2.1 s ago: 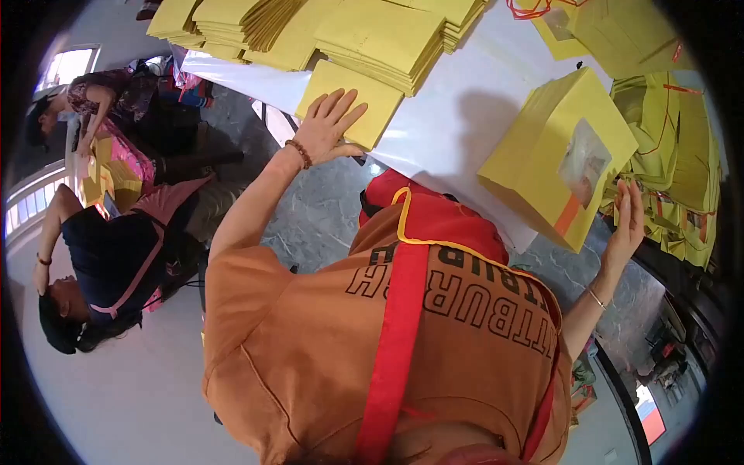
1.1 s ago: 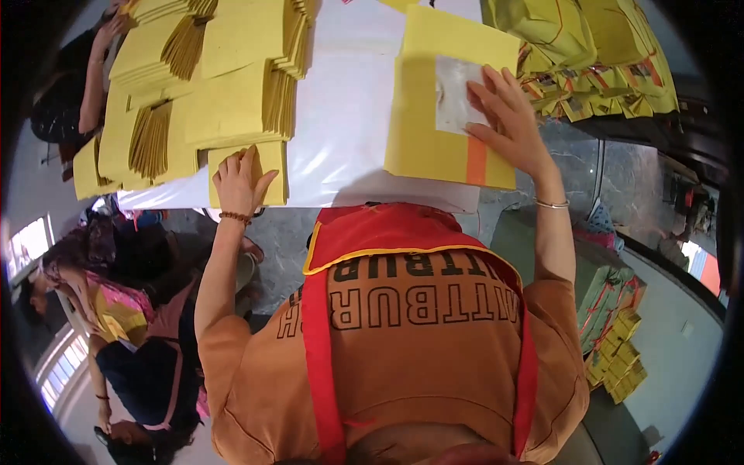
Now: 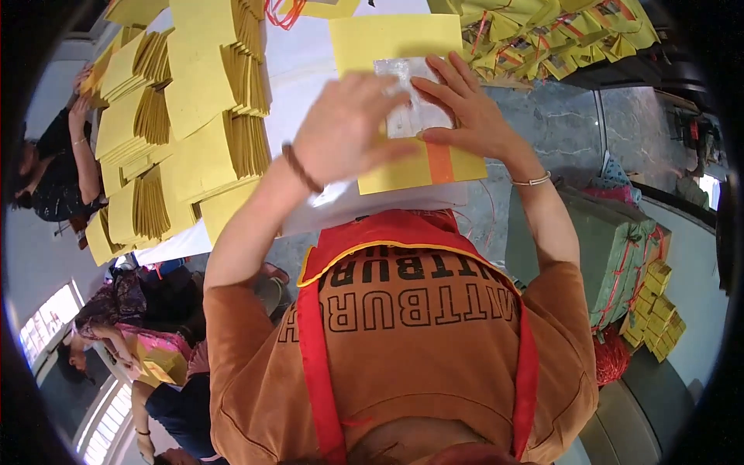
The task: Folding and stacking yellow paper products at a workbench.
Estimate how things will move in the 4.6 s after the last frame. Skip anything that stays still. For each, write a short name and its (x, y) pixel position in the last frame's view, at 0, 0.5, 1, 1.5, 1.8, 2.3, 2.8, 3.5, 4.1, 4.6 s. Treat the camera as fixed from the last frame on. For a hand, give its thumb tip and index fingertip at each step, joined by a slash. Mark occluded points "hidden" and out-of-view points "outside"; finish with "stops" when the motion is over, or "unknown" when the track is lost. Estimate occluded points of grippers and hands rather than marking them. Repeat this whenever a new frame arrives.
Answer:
yellow paper bundle with silver foil: (412, 101) (413, 96) (412, 97) (411, 98) (415, 97) (412, 132) (414, 122) (403, 108) (399, 102) (400, 102)
left hand: (407, 150)/(405, 94) (405, 155)/(403, 147) (395, 131)/(393, 139) (393, 133)/(395, 134) (351, 164)/(393, 121) (374, 178)/(396, 156) (374, 152)/(371, 137) (368, 123)/(365, 112) (348, 98)/(359, 109) (357, 110)/(347, 112)
right hand: (424, 134)/(416, 81) (505, 123)/(449, 116) (502, 113)/(451, 100) (454, 130)/(446, 104) (465, 123)/(454, 102) (461, 161)/(442, 134) (461, 162)/(447, 137) (438, 137)/(433, 109) (443, 133)/(438, 104) (441, 132)/(437, 104)

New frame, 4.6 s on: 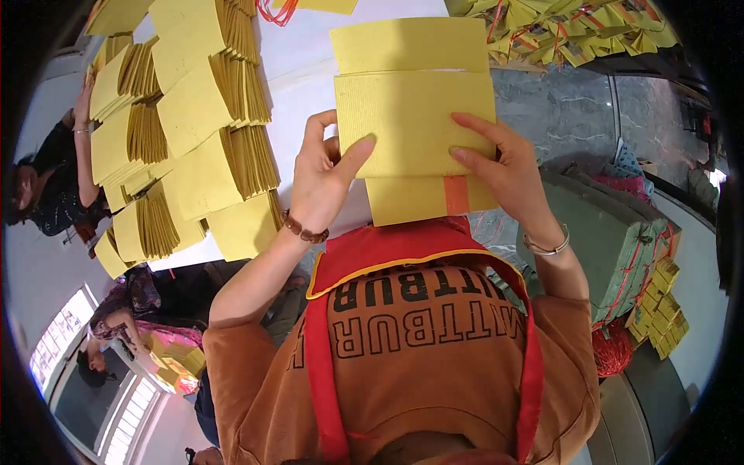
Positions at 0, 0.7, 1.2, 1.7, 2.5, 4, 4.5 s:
yellow paper bundle with silver foil: (415, 123) (419, 127) (427, 122) (415, 114) (402, 147) (422, 152) (390, 121)
left hand: (366, 130)/(355, 129) (438, 163)/(440, 100) (425, 168)/(430, 106) (409, 156)/(403, 89) (347, 184)/(374, 145) (405, 176)/(423, 123) (366, 129)/(381, 102)
right hand: (459, 154)/(455, 120) (457, 148)/(452, 116) (408, 189)/(399, 133) (406, 172)/(402, 112) (408, 166)/(410, 104) (481, 105)/(457, 60) (528, 99)/(517, 72)

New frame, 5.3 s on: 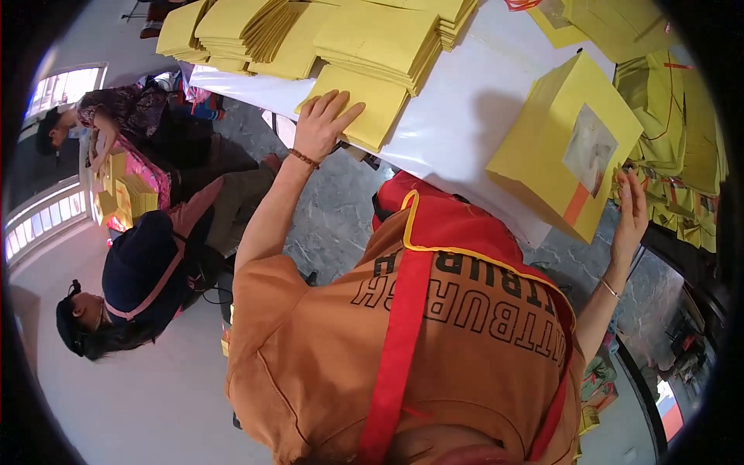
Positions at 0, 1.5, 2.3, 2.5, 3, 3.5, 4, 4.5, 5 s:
yellow paper bundle with silver foil: (587, 148) (587, 148) (593, 154) (594, 153) (591, 151) (591, 153) (590, 148) (587, 166) (582, 187)
left hand: (341, 119)/(361, 102) (366, 117)/(352, 92) (549, 188)/(558, 182) (560, 169)/(552, 163) (559, 163)/(548, 161) (561, 155)/(546, 155) (534, 163)/(568, 142) (534, 170)/(560, 170) (540, 177)/(546, 163)
right hand: (629, 188)/(629, 170) (587, 185)/(589, 166) (599, 186)/(581, 178) (618, 195)/(582, 186) (617, 193)/(586, 177) (612, 198)/(595, 164) (581, 194)/(587, 170) (581, 217)/(585, 190) (568, 233)/(572, 209)

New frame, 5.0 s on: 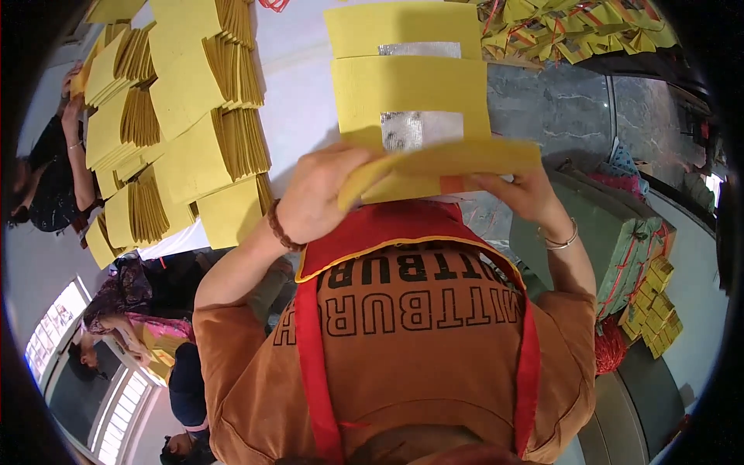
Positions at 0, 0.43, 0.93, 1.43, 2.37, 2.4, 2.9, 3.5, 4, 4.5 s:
yellow paper bundle with silver foil: (428, 160) (416, 118) (418, 111) (426, 189) (423, 186) (423, 189) (427, 113) (410, 114) stops
left hand: (383, 183)/(385, 157) (385, 135)/(390, 124) (380, 128)/(381, 121) (375, 199)/(383, 179) (385, 203)/(394, 176) (385, 202)/(395, 176) (380, 137)/(379, 131) (355, 116)/(319, 67) (359, 111)/(326, 66) (437, 153)/(455, 95)
right hand: (468, 194)/(453, 169) (469, 138)/(498, 82) (471, 131)/(507, 78) (464, 189)/(450, 153) (456, 206)/(425, 177) (456, 204)/(425, 174) (474, 142)/(477, 93) (459, 134)/(459, 91) stops

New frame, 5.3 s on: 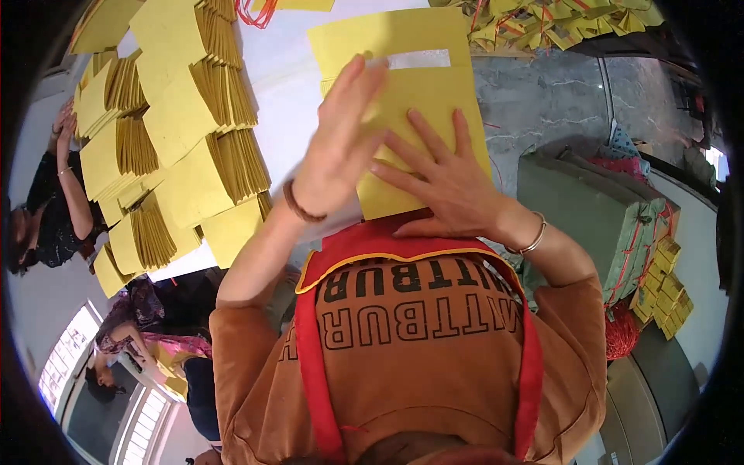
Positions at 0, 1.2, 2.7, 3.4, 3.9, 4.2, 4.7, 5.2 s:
yellow paper bundle with silver foil: (405, 122) (393, 121) (239, 243) (242, 234) (236, 240) stops
left hand: (397, 156)/(408, 96) (413, 165)/(418, 117) (271, 240)/(252, 220) (275, 228)/(243, 204) (255, 225)/(240, 208) (387, 210)/(393, 184) (392, 177)/(391, 168) (385, 162)/(376, 163)
right hand: (399, 231)/(375, 168) (430, 129)/(419, 73) (512, 49)/(483, 34) (495, 70)/(485, 49) (439, 137)/(421, 107) (433, 133)/(416, 104) (489, 110)/(449, 119) (494, 101)/(446, 113)

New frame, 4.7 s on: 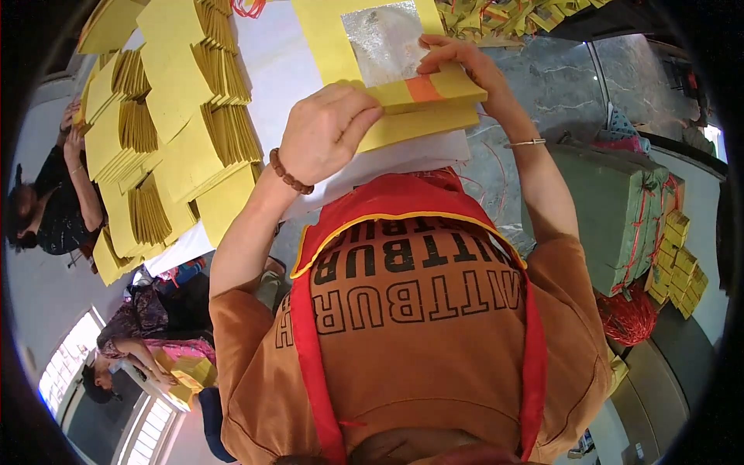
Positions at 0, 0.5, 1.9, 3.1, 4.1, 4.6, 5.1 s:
yellow paper bundle with silver foil: (387, 49) (387, 49) (386, 48) (386, 71) (381, 70) (378, 76) (377, 77)
left hand: (373, 114)/(372, 108) (366, 104)/(360, 110) (352, 106)/(375, 77) (352, 92)/(360, 92) (339, 97)/(342, 94) (342, 88)/(336, 73) (329, 85)/(295, 56)
right hand: (461, 50)/(427, 68) (465, 43)/(424, 64) (442, 90)/(422, 58) (433, 110)/(417, 56) (426, 91)/(412, 52) (429, 95)/(421, 69) (430, 82)/(420, 66)

